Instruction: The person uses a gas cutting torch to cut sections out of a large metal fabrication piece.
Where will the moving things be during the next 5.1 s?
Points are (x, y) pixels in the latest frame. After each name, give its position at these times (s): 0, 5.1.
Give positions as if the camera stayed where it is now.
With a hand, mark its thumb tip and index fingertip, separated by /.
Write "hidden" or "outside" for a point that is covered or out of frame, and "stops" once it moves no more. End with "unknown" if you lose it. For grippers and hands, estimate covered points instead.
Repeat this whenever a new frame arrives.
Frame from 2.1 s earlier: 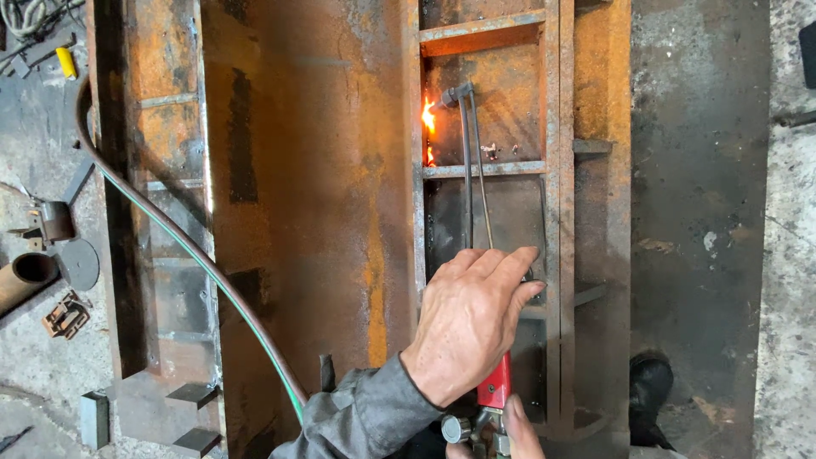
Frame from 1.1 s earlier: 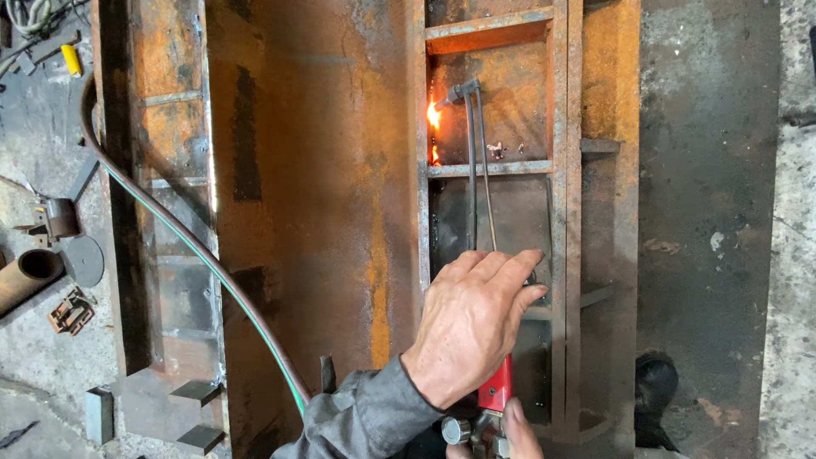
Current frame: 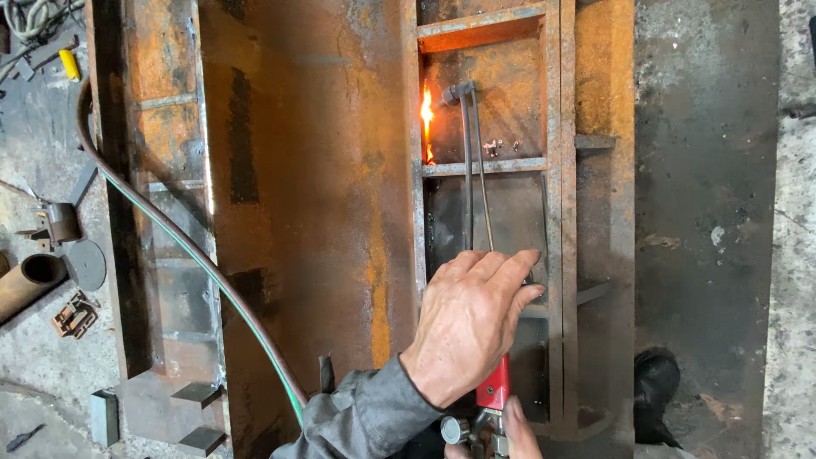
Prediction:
left hand: (536, 294)/(533, 255) (521, 292)/(510, 265)

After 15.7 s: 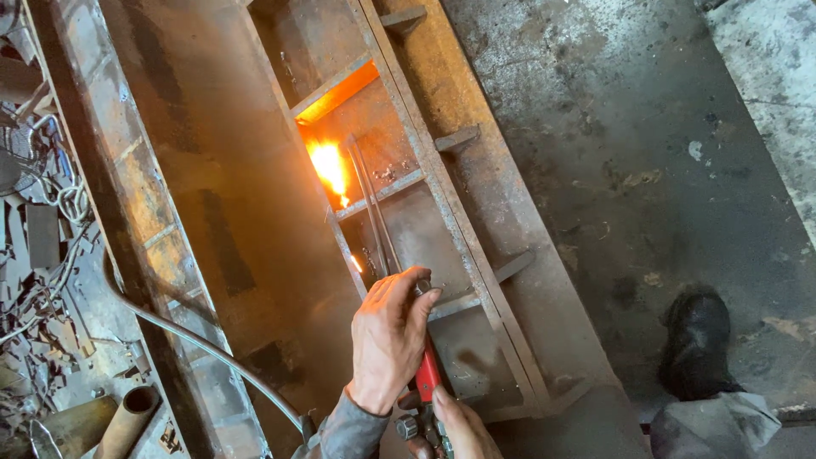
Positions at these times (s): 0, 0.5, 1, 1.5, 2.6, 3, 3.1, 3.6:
right hand: (446, 387)/(406, 405) (443, 388)/(406, 405) (444, 387)/(418, 392) (444, 393)/(412, 404) (442, 393)/(409, 409) (442, 392)/(415, 397) stops

